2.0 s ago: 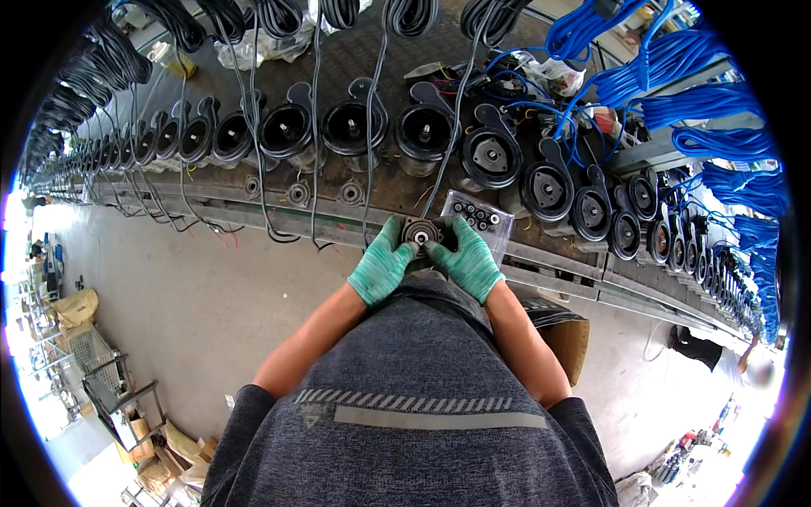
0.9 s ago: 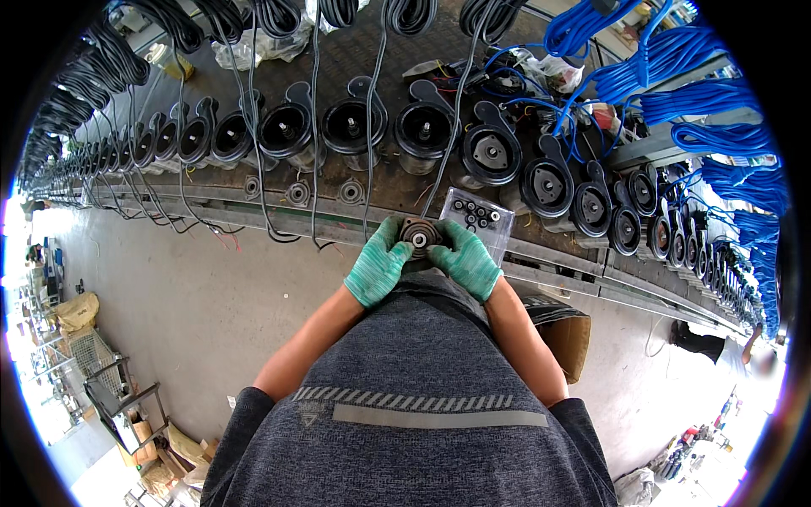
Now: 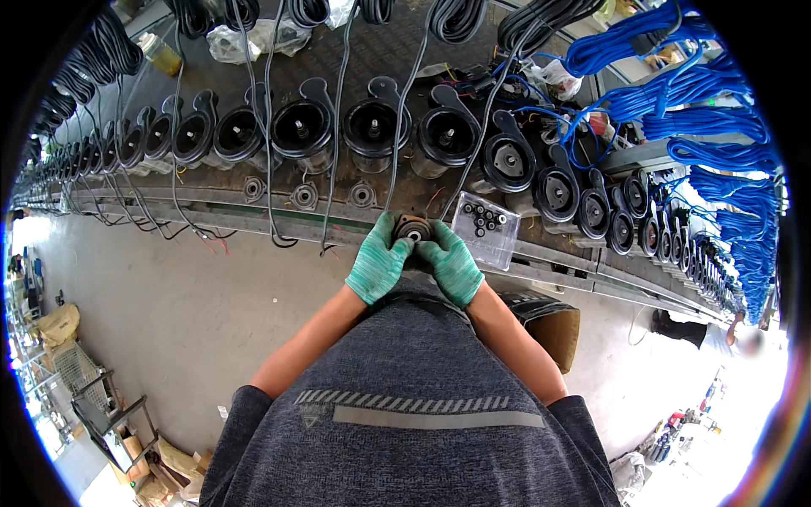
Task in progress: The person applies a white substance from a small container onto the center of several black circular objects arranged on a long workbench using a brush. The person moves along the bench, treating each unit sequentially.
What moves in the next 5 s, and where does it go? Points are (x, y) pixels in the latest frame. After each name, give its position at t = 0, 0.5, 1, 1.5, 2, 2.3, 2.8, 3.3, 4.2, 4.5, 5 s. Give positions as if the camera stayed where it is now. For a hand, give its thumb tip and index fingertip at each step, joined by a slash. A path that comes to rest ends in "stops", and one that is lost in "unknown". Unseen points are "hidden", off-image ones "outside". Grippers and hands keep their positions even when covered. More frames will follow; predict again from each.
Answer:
rust-orange triangular metal plate: (413, 232) (403, 222) (444, 127) (451, 134) stops
gray triangular metal plate: (362, 195) (362, 195) (362, 195) (372, 198) (360, 214) (380, 214) (363, 216) (368, 222) (366, 222) (373, 234) (370, 234)
left hand: (409, 243)/(414, 218) (401, 233)/(396, 203) (362, 209)/(344, 181) (372, 209)/(359, 187) (348, 203)/(351, 198) (360, 207)/(371, 200) (354, 213)/(359, 202) (359, 223)/(368, 205) (363, 229)/(369, 213) (365, 244)/(365, 226) (365, 239)/(366, 222)
right hand: (419, 247)/(410, 224) (414, 234)/(410, 215) (451, 143)/(451, 125) (508, 240)/(506, 231) (473, 240)/(480, 234) (479, 237)/(483, 236) (485, 235)/(491, 231) (378, 225)/(382, 223) (377, 239)/(392, 215) (374, 248)/(383, 224) (377, 243)/(380, 226)

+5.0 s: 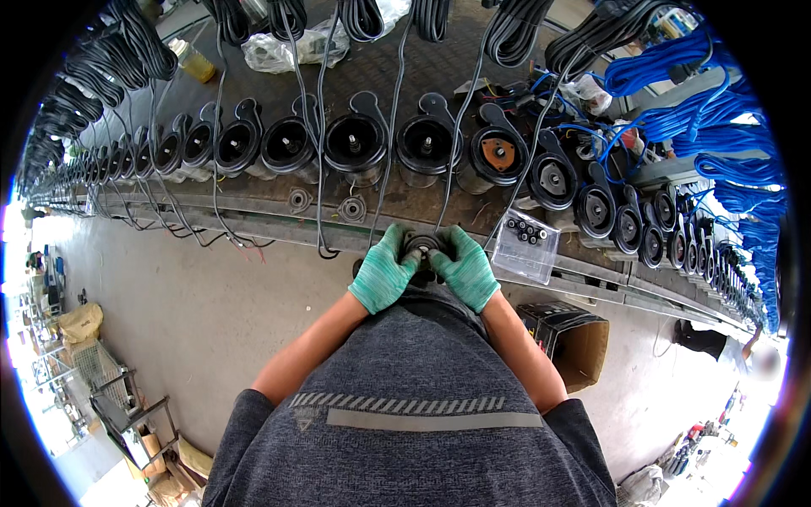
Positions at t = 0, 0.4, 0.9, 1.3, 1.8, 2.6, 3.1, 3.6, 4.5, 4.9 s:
gray triangular metal plate: (424, 250) (419, 221) (429, 135) (429, 142) stops
gray triangular metal plate: (354, 209) (354, 209) (354, 209) (355, 205) (343, 224) (420, 246) (415, 245) (420, 249) (397, 229) (350, 130)
left hand: (418, 254)/(418, 238) (414, 235)/(407, 204) (360, 220)/(344, 196) (361, 220)/(346, 195) (350, 222)/(342, 210) (413, 244)/(419, 232) (410, 246)/(416, 233) (411, 260)/(410, 238) (390, 240)/(389, 215) (297, 226)/(286, 213)
right hand: (430, 258)/(431, 242) (428, 226)/(433, 211) (433, 150)/(429, 135) (451, 230)/(448, 220) (524, 247)/(535, 236) (429, 248)/(433, 243) (428, 257)/(429, 244) (426, 262)/(430, 244) (407, 235)/(409, 219) (359, 139)/(358, 125)

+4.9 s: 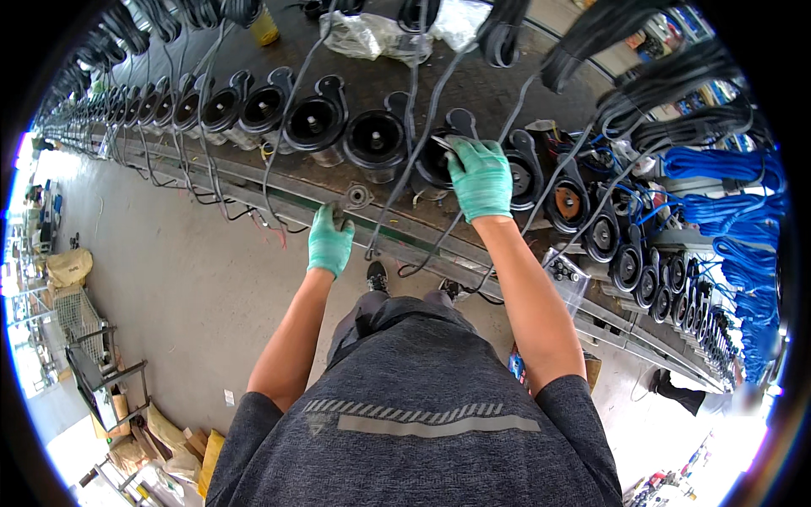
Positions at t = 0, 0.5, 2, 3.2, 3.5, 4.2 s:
gray triangular metal plate: (359, 195) hidden (353, 219) (387, 230) stops
clear plastic tray of seals: (565, 280) (565, 280) (472, 244) stops
left hand: (348, 222)/(339, 206) (361, 211)/(367, 181) (344, 204)/(356, 206) (378, 228)/(393, 216) stops
right hand: (452, 156)/(455, 142) (466, 229)/(471, 211) (474, 252)/(482, 241) (398, 235)/(406, 226) (396, 246)/(399, 232) (394, 250)/(401, 238)

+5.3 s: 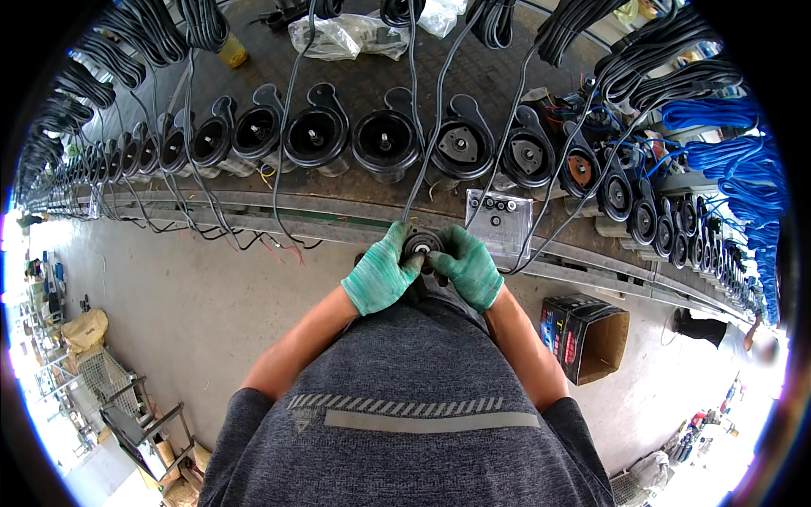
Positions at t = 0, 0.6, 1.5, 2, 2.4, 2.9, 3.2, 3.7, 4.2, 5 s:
gray triangular metal plate: (422, 247) (423, 244) (368, 163) (390, 135) (389, 141) (389, 141) (389, 141) hidden hidden hidden
left hand: (418, 255)/(421, 234) (419, 248)/(415, 223) (374, 162)/(369, 159) (386, 144)/(385, 129) (389, 166)/(386, 147) (304, 363)/(302, 365) (307, 390)/(308, 392) (234, 373)/(237, 374) (241, 397)/(246, 403) (111, 337)/(115, 338)
right hand: (431, 258)/(431, 247) (426, 253)/(426, 236) (491, 252)/(483, 239) (508, 261)/(500, 252) (505, 241)/(514, 221) (521, 237)/(526, 218) (451, 241)/(454, 239) (306, 254)/(311, 248) (155, 252)/(157, 245) (168, 239)/(173, 237)

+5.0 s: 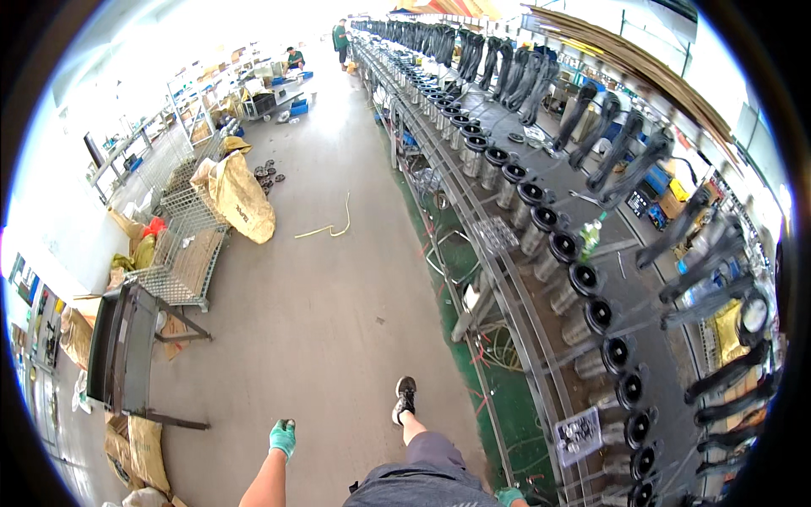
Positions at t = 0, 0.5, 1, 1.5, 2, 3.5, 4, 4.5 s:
left hand: (289, 423)/(288, 425) (278, 383)/(274, 388) (288, 191)/(288, 195) (308, 185)/(304, 186) (375, 156)/(373, 158) (388, 195)/(392, 196) (299, 236)/(311, 223) (245, 255)/(245, 254)
right hand: (490, 497)/(490, 496) (452, 318)/(455, 321) (397, 290)/(393, 294) (408, 196)/(411, 200) (288, 265)/(288, 272) (279, 309)/(275, 322) (249, 350)/(248, 362) (242, 366)/(242, 372)

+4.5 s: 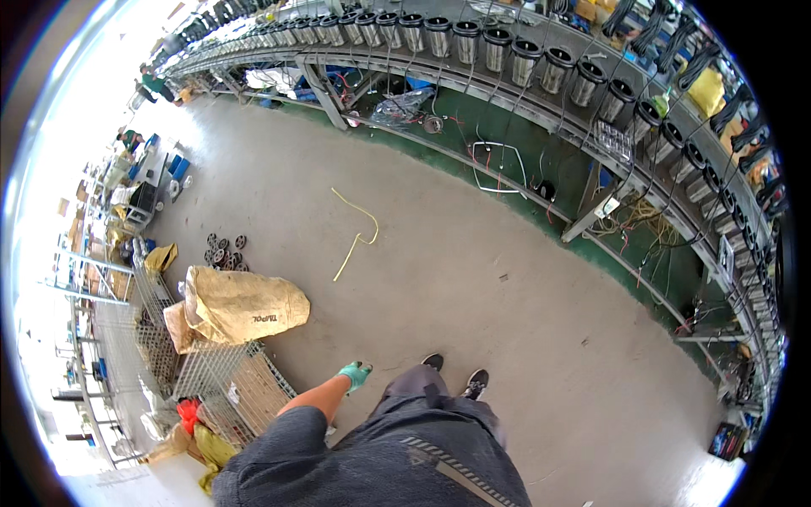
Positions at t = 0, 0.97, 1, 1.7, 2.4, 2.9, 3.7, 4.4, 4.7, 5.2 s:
small pink plastic container: hidden (353, 121) (353, 121) (353, 121) (353, 121) (352, 121) (359, 105) (305, 127) (285, 103) (298, 53)
small wooden brush: hidden hidden hidden hidden hidden hidden (390, 108) (316, 132) (286, 98) (296, 51)
left hand: (372, 368)/(360, 364) (308, 303)/(310, 310) (303, 298)/(306, 305) (297, 142)/(301, 146) (322, 141)/(326, 144) (330, 134)/(336, 139) (332, 136)/(338, 138) (308, 137)/(323, 137) (288, 107)/(299, 110) (304, 62)/(320, 65)
right hand: (506, 446)/(501, 448) (475, 238)/(475, 242) (466, 225)/(466, 230) (374, 118)/(378, 119) (370, 126)/(374, 127) (376, 116)/(378, 115) (389, 103)/(393, 102) (322, 126)/(323, 126) (292, 93)/(298, 92) (296, 54)/(299, 49)

